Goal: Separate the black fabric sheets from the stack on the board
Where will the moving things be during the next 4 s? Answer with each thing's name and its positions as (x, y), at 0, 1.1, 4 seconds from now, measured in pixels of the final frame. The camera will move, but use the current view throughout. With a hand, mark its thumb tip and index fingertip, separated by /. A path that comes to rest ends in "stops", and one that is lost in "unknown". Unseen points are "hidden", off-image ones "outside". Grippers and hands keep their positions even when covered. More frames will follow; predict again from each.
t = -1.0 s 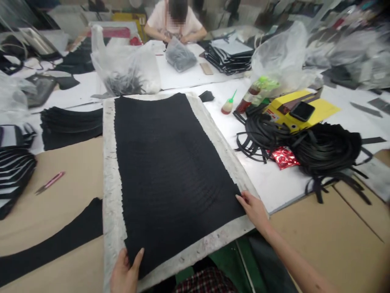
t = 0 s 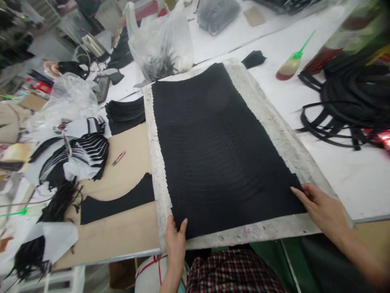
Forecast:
bundle of thin black strips: (48, 224) hidden (7, 243)
left hand: (185, 218)/(180, 216) (200, 222)/(196, 211) (31, 241)/(19, 240)

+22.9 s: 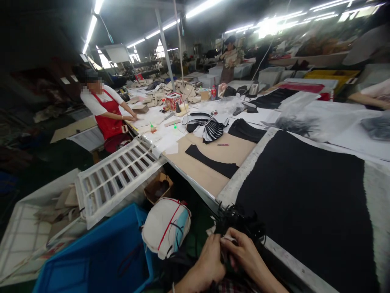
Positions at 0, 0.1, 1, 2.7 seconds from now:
bundle of thin black strips: (219, 243) (221, 244) (217, 243) (207, 259)
right hand: (220, 238)/(226, 246) (221, 239)/(227, 248) (219, 247)/(218, 253) (215, 253)/(217, 258)

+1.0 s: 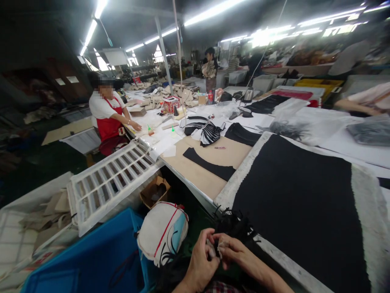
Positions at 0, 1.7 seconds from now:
bundle of thin black strips: (216, 246) (207, 264)
left hand: (219, 258)/(217, 235) (208, 247)/(203, 256)
right hand: (219, 250)/(217, 256) (214, 257)/(216, 262)

